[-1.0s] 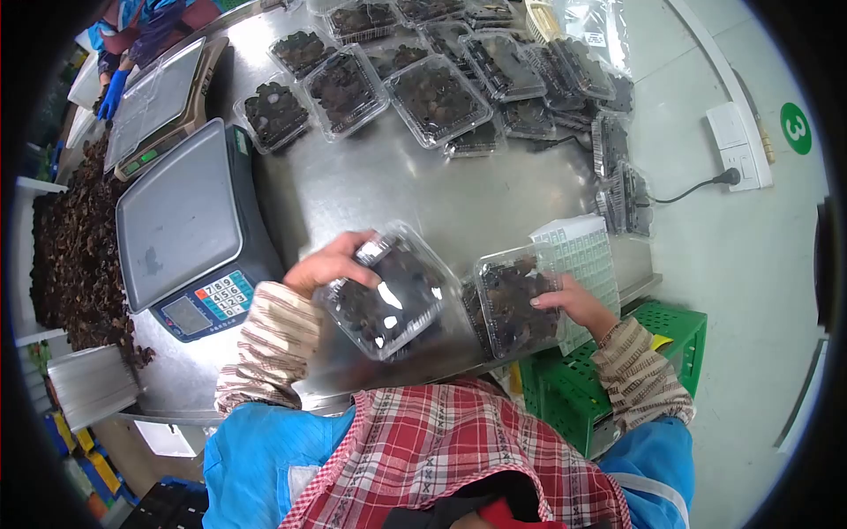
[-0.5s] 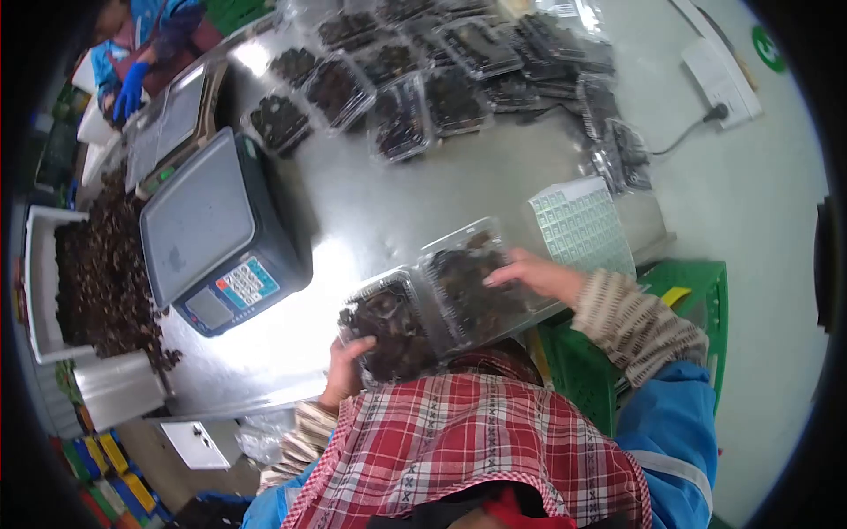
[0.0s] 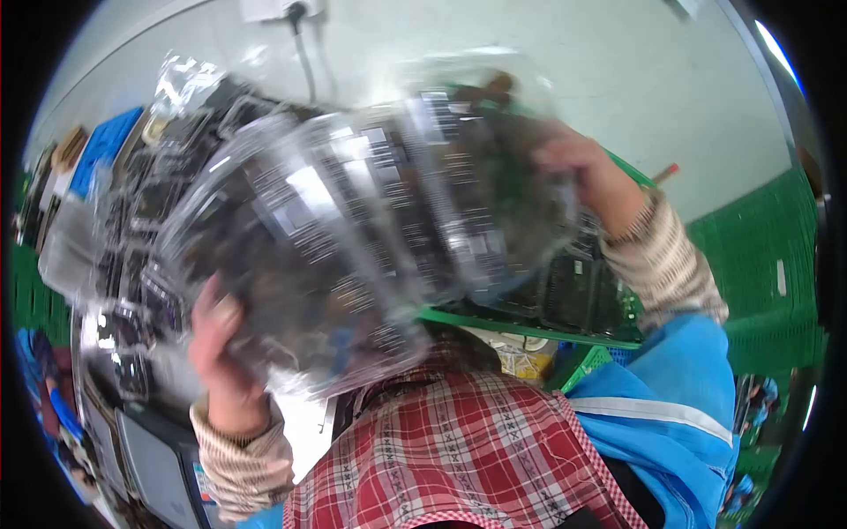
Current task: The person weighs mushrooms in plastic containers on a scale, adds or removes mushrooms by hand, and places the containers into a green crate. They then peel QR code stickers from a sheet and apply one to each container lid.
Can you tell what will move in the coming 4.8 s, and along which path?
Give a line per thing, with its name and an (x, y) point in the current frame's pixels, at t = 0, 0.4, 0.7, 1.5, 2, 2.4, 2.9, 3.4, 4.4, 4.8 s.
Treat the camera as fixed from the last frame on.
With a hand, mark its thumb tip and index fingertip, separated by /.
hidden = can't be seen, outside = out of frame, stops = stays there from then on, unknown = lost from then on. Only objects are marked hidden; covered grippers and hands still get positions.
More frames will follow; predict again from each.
clear plastic container of mushrooms: (291, 271) (523, 262) (450, 254) (440, 269) stops
clear plastic container of mushrooms: (496, 179) (597, 290) (621, 305) (622, 290) hidden hidden hidden hidden (626, 312) (626, 312)
clear plastic container of mushrooms: (364, 212) (472, 260) (523, 284) stops
clear plastic container of mushrooms: (430, 205) (542, 270) (583, 296) stops
sheet of QR code stickers: (316, 217) (316, 217) (316, 217) (334, 222) (297, 234) (274, 253) (299, 294) (296, 293) (253, 248) (252, 207)
small QR code sticker: hidden hidden hidden hidden hidden hidden hidden (235, 260) (480, 225) (480, 225)
small QR code sticker: hidden hidden hidden hidden hidden hidden hidden hidden (550, 234) (543, 256)
left hand: (252, 331)/(240, 285) (530, 236)/(524, 242) (479, 226)/(456, 208) (266, 236)/(268, 236) (232, 242)/(232, 226) (204, 282)/(201, 267) (246, 293)/(226, 275) (257, 278)/(236, 258) (93, 252)/(89, 231) (81, 266)/(73, 186)
right hand: (531, 158)/(503, 157) (632, 279)/(622, 274) (656, 285)/(644, 282) (619, 244)/(632, 221) (357, 225)/(342, 166) (338, 240)/(333, 195) (329, 251)/(297, 202) (277, 238)/(264, 215) (540, 231)/(542, 217) (614, 265)/(608, 242)

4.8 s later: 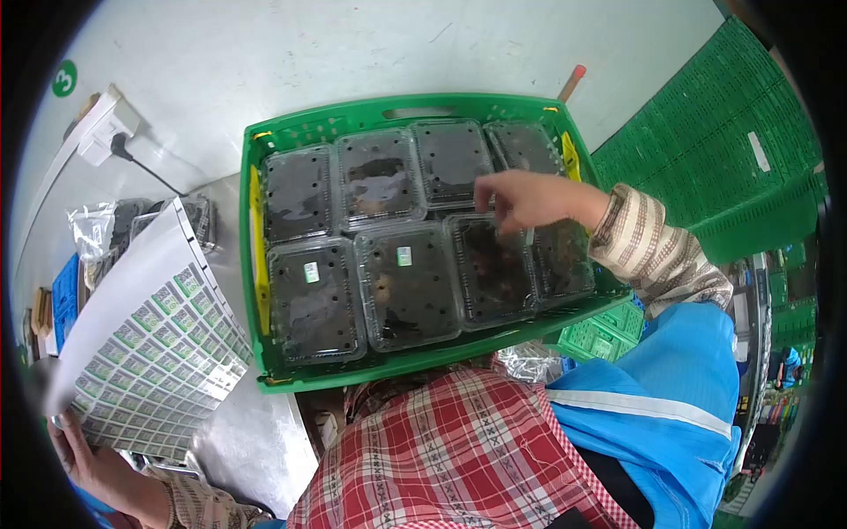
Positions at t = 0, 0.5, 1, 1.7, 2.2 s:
sheet of QR code stickers: (148, 344) (178, 313) (440, 245) (400, 249) (392, 241)
small QR code sticker: (500, 235) (521, 244) stops
right hand: (500, 237)/(485, 211) (584, 240)/(569, 219) (542, 196)/(548, 122) (506, 170)/(501, 146) (500, 191)/(486, 184)

